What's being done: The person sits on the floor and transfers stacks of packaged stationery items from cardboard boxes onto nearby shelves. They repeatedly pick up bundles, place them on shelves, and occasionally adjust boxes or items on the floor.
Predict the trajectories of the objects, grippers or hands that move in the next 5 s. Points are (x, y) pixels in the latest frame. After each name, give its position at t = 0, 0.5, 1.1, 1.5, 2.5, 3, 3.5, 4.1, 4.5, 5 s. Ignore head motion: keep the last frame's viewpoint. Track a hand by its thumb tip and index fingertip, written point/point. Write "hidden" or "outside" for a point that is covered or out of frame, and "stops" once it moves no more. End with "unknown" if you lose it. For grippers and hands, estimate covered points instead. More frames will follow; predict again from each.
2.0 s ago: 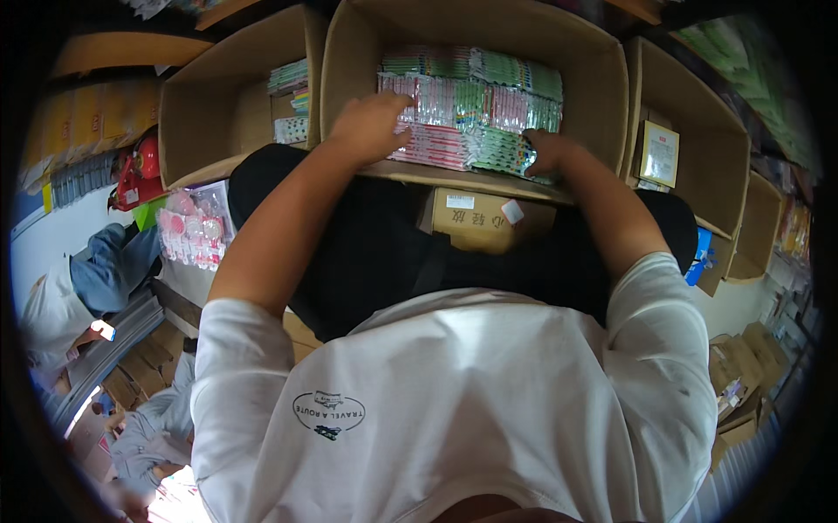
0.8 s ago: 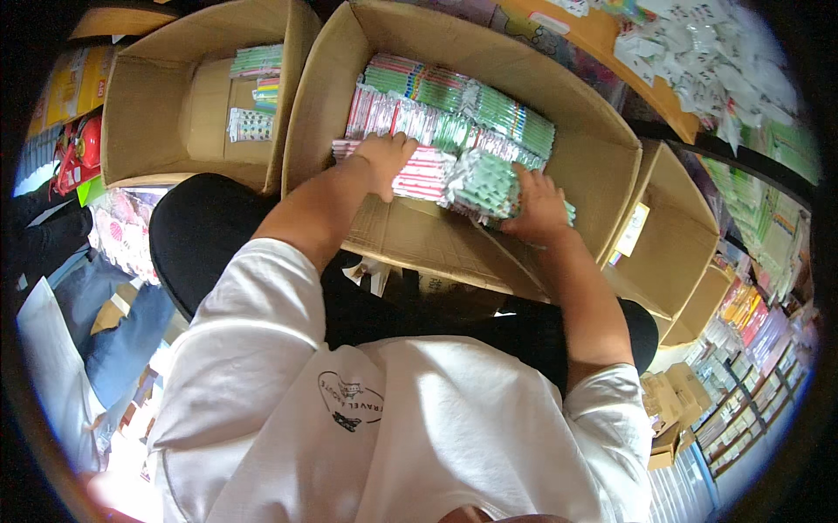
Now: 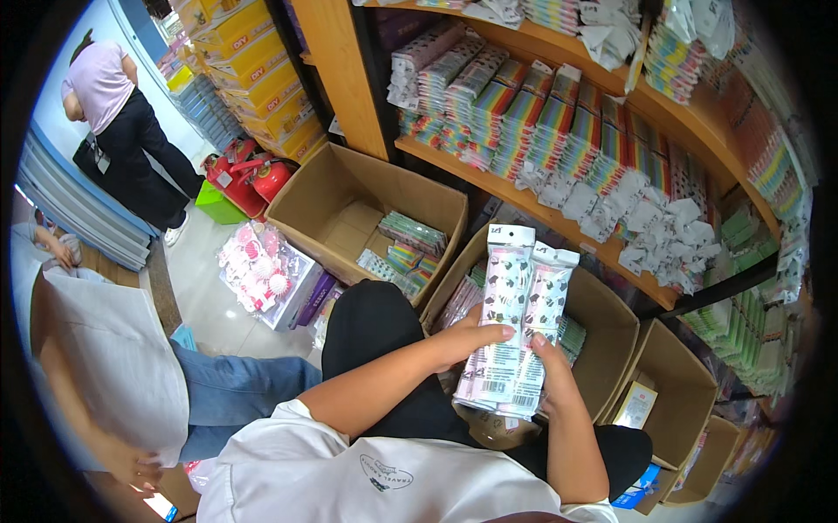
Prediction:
pink stack of stationery packs: (499, 314) (467, 291) (485, 308) (480, 323) (494, 279) (484, 93) (485, 97) (495, 102) (490, 75) hidden
green stack of stationery packs: (540, 327) (510, 299) (525, 315) (516, 333) (535, 300) (531, 107) (533, 110) (540, 106) (527, 85) hidden
left hand: (509, 330)/(505, 307) (477, 290)/(494, 293) (500, 303)/(507, 300) (490, 318)/(500, 315) (497, 296)/(496, 281) (501, 51)/(516, 74) (518, 75)/(497, 48) (525, 64)/(499, 47) (494, 127)/(482, 59) (501, 114)/(478, 56)
right hand: (533, 341)/(527, 325) (500, 324)/(516, 297) (536, 322)/(515, 318) (522, 342)/(504, 334) (529, 335)/(530, 303) (542, 80)/(517, 97) (544, 70)/(539, 75) (553, 64)/(555, 66) (523, 130)/(546, 73) (524, 124)/(564, 74)

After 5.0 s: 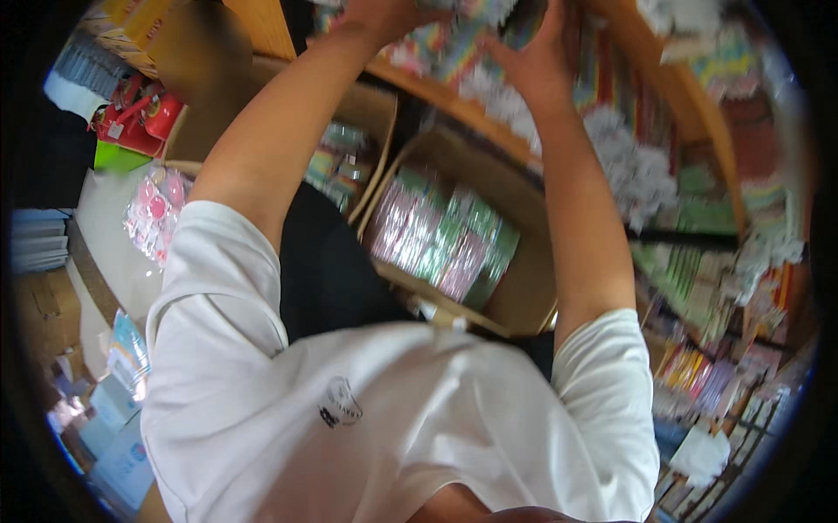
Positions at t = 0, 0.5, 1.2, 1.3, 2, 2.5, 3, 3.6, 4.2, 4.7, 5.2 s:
pink stack of rainbow packs: (393, 220) (393, 220) (393, 220) (393, 220) (390, 208) (382, 212) (387, 210) (391, 208) (397, 213) (407, 216) (433, 219)
left hand: (450, 8)/outside (415, 258)/(406, 229) (389, 224)/(376, 224) (383, 225)/(371, 224) (379, 211)/(372, 218) (378, 218)/(360, 221) (377, 210)/(374, 216) (379, 205)/(381, 211) (392, 220)/(383, 222) (398, 223)/(383, 217) (427, 242)/(404, 216)
right hand: (486, 28)/outside (472, 284)/(482, 280) (481, 275)/(480, 279) (478, 276)/(480, 281) (480, 273)/(485, 270) (480, 273)/(483, 270) (485, 268)/(475, 271) (488, 268)/(478, 271) (488, 266)/(481, 266) (478, 267)/(474, 273) (469, 261)/(478, 261)

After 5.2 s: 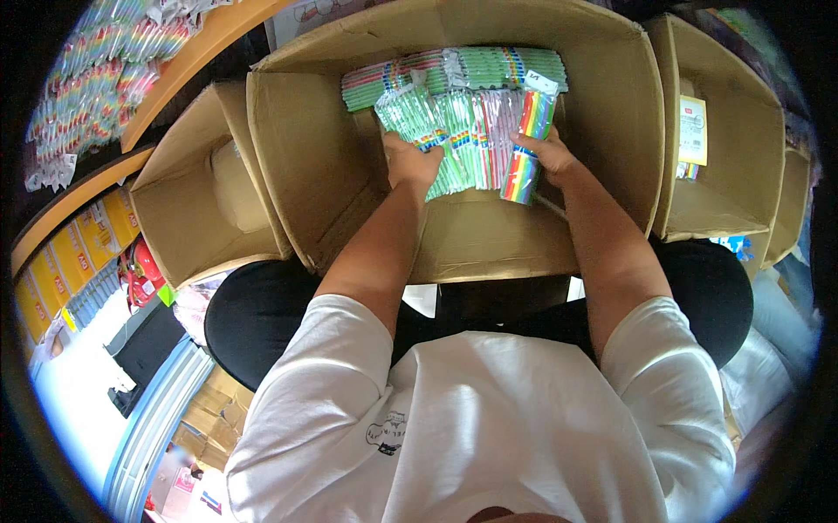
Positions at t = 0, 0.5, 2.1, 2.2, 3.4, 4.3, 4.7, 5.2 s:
pink stack of rainbow packs: (409, 128) (418, 137) (38, 190) (38, 188) hidden hidden hidden hidden

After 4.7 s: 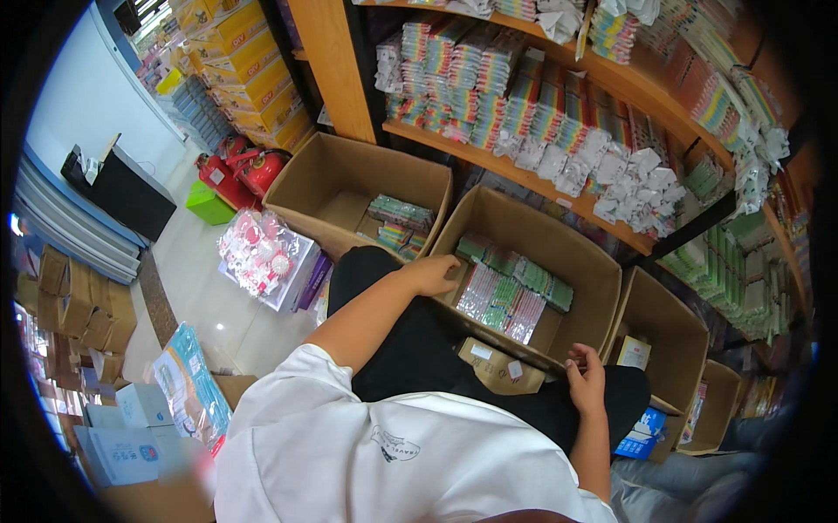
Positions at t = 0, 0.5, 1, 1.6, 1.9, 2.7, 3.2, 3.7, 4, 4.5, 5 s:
pink stack of stationery packs: (478, 292) (478, 292) (478, 292) (474, 296) (470, 297) (469, 296) (475, 292) (501, 288) (529, 260) (545, 103) (527, 83)
pink stack of rainbow packs: (525, 315) (525, 315) (525, 315) (525, 318) (528, 318) (528, 317) (528, 317) (542, 305) (566, 249) (593, 113) (562, 94)
left hand: (457, 287)/(456, 265) (450, 303)/(443, 288) (463, 323)/(455, 312) (475, 318)/(464, 291) (479, 318)/(459, 290) (477, 319)/(457, 285) (481, 317)/(460, 283) (500, 293)/(489, 289) (525, 267)/(524, 252) (538, 82)/(545, 98) (532, 115)/(515, 122)
right hand: (570, 365)/(576, 347) (540, 379)/(548, 357) (523, 320)/(533, 318) (501, 335)/(538, 324) (510, 335)/(544, 325) (510, 331)/(540, 310) (511, 327)/(544, 305) (546, 299)/(543, 297) (577, 251)/(562, 248) (605, 104)/(586, 110) (550, 123)/(571, 110)

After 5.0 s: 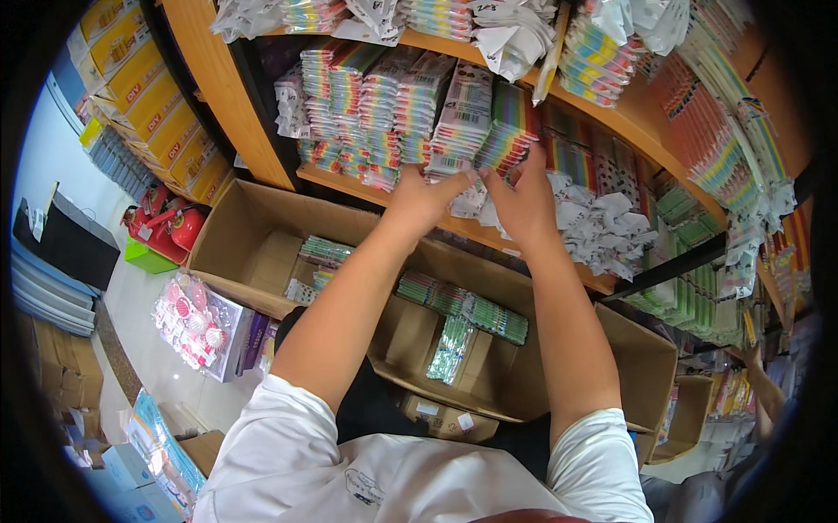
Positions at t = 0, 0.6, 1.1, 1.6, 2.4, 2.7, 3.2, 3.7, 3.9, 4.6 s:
pink stack of stationery packs: (461, 120) (466, 96) hidden hidden hidden hidden (463, 100) stops
pink stack of rainbow packs: (509, 131) (510, 109) hidden hidden hidden (506, 116) stops
green stack of rainbow packs: (450, 349) (450, 349) (450, 349) (450, 350) (443, 356) (456, 346) (528, 242) (534, 159) (542, 144) (541, 124)
green stack of stationery packs: (495, 319) (495, 319) (495, 319) (496, 315) (489, 338) (514, 332) (593, 258) (583, 174) (593, 165) (579, 141)
left hand: (468, 166)/(447, 168) (467, 121)/(436, 126) (464, 308)/(448, 289) (457, 349)/(431, 333) (452, 364)/(438, 341) (462, 351)/(450, 331) (542, 224)/(539, 227) (549, 178)/(507, 167) (545, 179)/(490, 167) (556, 184)/(540, 165)
right hand: (492, 170)/(521, 147) (488, 151)/(529, 121) (481, 354)/(496, 351) (497, 340)/(511, 318) (487, 357)/(498, 348) (512, 344)/(497, 349) (590, 266)/(565, 253) (590, 177)/(573, 169) (578, 197)/(585, 190) (572, 168)/(570, 166)

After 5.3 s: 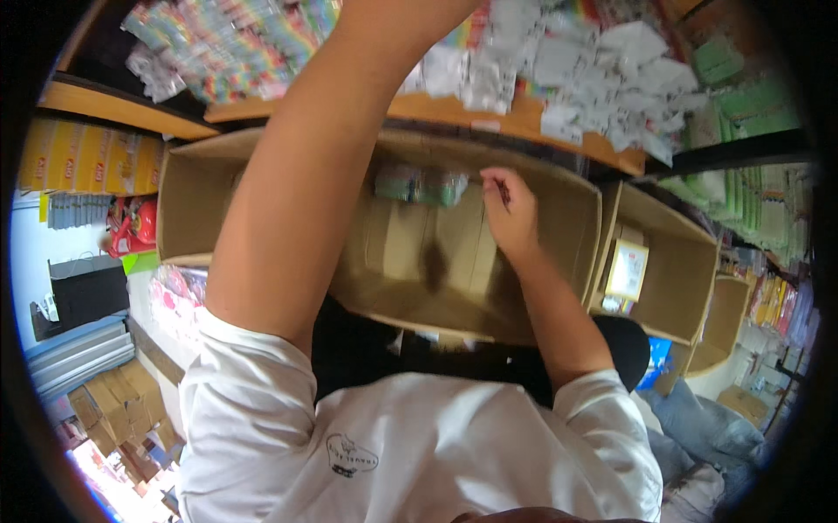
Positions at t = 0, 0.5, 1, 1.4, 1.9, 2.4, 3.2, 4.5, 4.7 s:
green and pink stack of rainbow packs: (419, 186) (419, 186) (419, 186) (419, 186) (348, 192) (328, 245) (646, 22) hidden hidden
left hand: outside outside outside (389, 297)/(386, 270) (393, 258)/(384, 238) (409, 262)/(398, 240) (649, 72)/(581, 31) (407, 137)/(411, 125) (312, 169)/(303, 159)
right hand: (490, 184)/(486, 176) (477, 197)/(474, 190) (451, 204)/(450, 194) (450, 226)/(459, 188) (450, 217)/(457, 172) (466, 272)/(457, 275) (671, 29)/(614, 26) (601, 187)/(615, 151) (484, 262)/(490, 230)

